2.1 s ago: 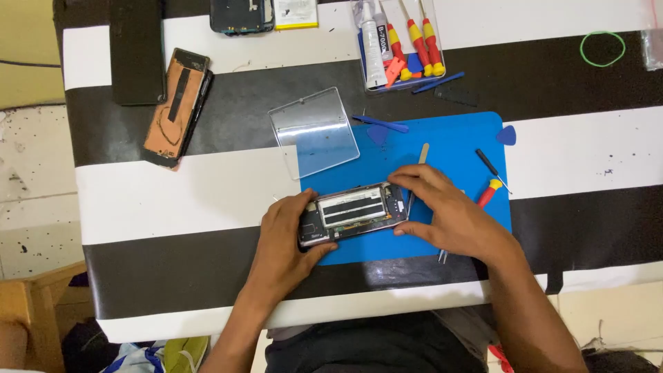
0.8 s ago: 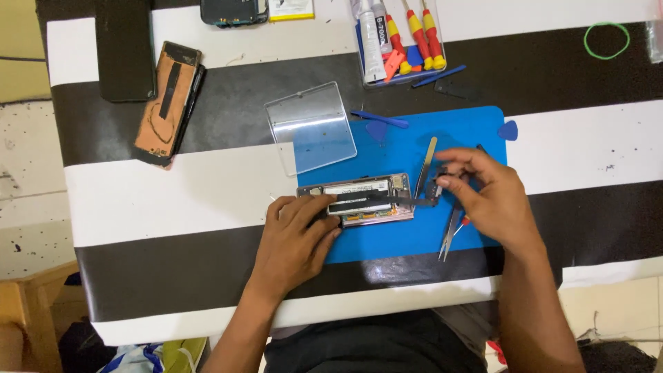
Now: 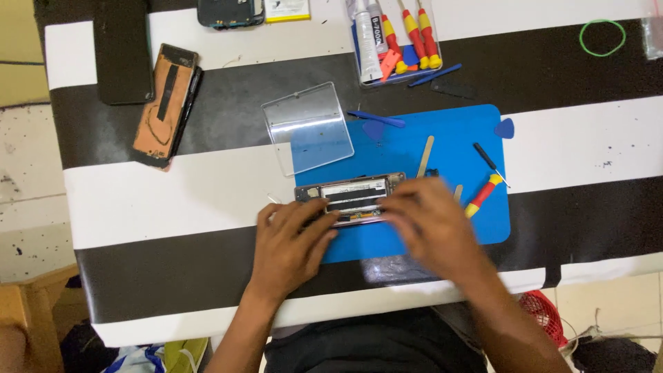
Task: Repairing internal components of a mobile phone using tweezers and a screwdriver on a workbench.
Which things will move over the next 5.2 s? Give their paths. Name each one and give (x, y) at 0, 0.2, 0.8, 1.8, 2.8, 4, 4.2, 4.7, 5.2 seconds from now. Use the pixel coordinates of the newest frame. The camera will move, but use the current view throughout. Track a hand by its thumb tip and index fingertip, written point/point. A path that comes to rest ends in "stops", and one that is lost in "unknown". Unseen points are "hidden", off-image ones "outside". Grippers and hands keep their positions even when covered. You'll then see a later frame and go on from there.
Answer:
metal tweezers: (458, 194) (458, 194) (458, 194) (460, 217) (499, 231) (357, 224) (359, 226) (358, 230) (357, 232)
left hand: (333, 231)/(337, 216) (314, 224)/(319, 214) (316, 227)/(322, 220) (317, 228)/(326, 220) (315, 228)/(320, 212) (321, 231)/(330, 216) (321, 231)/(331, 217) (321, 232)/(329, 223) (320, 229)/(328, 222)
right hand: (389, 212)/(384, 204) (358, 226)/(354, 220) (350, 224)/(346, 219) (448, 233)/(462, 228) (467, 242)/(465, 231) (354, 223)/(350, 222) (356, 224)/(352, 221) (350, 222)/(346, 220) (350, 222)/(344, 221)

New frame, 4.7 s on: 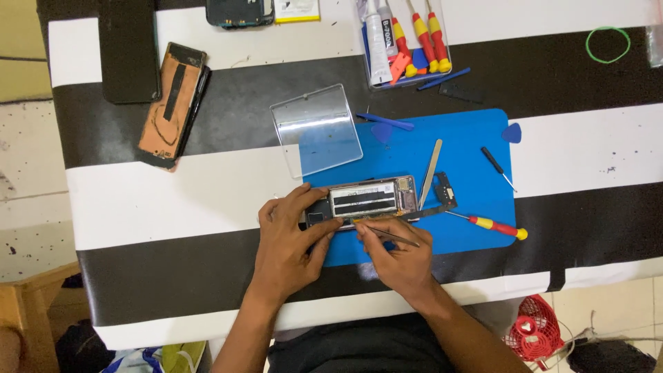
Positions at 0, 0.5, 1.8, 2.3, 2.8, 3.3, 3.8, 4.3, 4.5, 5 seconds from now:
metal tweezers: (390, 235) (389, 236) (390, 236) (379, 241) (372, 251) (373, 250) (400, 257) (506, 216) (525, 186) (506, 169)
left hand: (331, 233)/(339, 225) (330, 231)/(338, 223) (317, 235)/(342, 230) (324, 235)/(343, 226) (331, 236)/(341, 229) (332, 235)/(342, 227) (334, 240)/(344, 232) stops
right hand: (362, 224)/(358, 221) (361, 224)/(356, 223) (360, 223)/(357, 222) (359, 228)/(356, 227) (354, 231)/(358, 241) (355, 233)/(359, 245) (368, 250)/(373, 249) (481, 239)/(486, 254) (496, 210)/(520, 221) (486, 195)/(512, 198)

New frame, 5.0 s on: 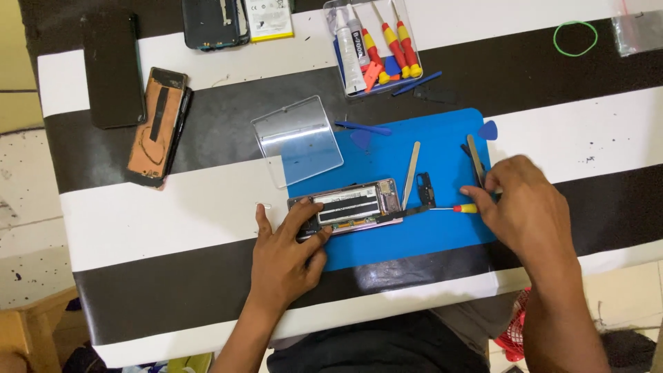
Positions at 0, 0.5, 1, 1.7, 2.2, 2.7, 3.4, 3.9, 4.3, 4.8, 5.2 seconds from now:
black plastic phone inner cover: (426, 193) (422, 198) (399, 211) (392, 206) stops
right hand: (465, 192)/(491, 193) (424, 218)/(415, 211) (402, 228)/(394, 205) (391, 227)/(382, 185) (387, 226)/(379, 188) (386, 223)/(377, 185) (381, 227)/(378, 183) (393, 224)/(382, 183) (395, 223)/(377, 187) (398, 223)/(379, 185) (399, 222)/(383, 180)

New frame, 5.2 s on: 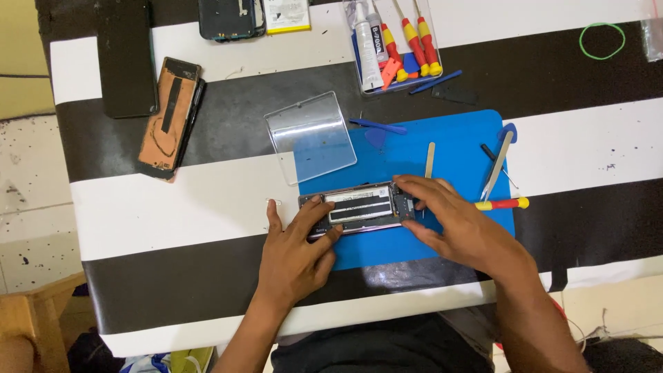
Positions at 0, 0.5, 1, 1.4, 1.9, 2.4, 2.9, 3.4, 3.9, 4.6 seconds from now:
right hand: (411, 225)/(398, 181) (410, 226)/(397, 183) (410, 225)/(397, 182) (411, 224)/(399, 185) (406, 221)/(397, 182) (403, 218)/(394, 182) (402, 218)/(390, 179) (384, 222)/(385, 181) (375, 219)/(381, 182) (368, 220)/(379, 181)

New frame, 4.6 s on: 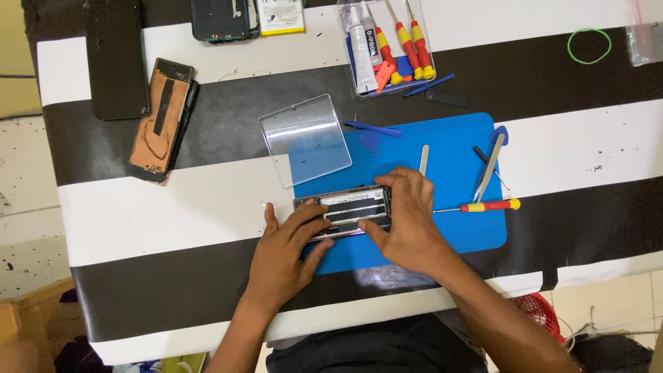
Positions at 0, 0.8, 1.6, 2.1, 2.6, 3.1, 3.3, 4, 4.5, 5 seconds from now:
black plastic phone inner cover: (387, 209) (397, 205) stops
left hand: (330, 243)/(330, 227) (327, 245)/(345, 232) (348, 244)/(364, 224) (352, 244)/(362, 225) (351, 243)/(362, 226) (347, 245)/(363, 226) (350, 241)/(363, 226) (349, 243)/(364, 225) (350, 241)/(364, 225) (353, 246)/(365, 225)
right hand: (364, 222)/(374, 184) (389, 213)/(394, 174) (396, 246)/(376, 227) (392, 245)/(401, 209) (389, 238)/(403, 193) (392, 233)/(399, 189) (391, 231)/(394, 190) (396, 230)/(396, 196) (399, 232)/(394, 201) (398, 237)/(394, 200)

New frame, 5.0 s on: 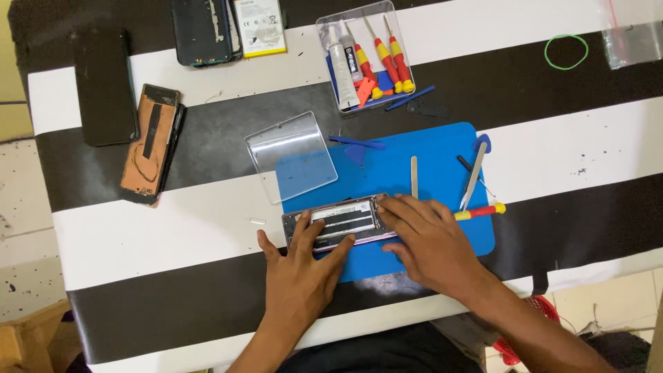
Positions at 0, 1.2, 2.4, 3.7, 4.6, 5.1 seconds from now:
left hand: (340, 258)/(350, 238) (371, 241)/(384, 217) (364, 236)/(372, 211) (378, 239)/(376, 214) (240, 231)/(248, 222) (250, 223)/(256, 212)
right hand: (384, 248)/(378, 212) (396, 241)/(388, 231) (423, 254)/(424, 232) (386, 240)/(384, 210) (514, 224)/(510, 214) (510, 224)/(506, 219)

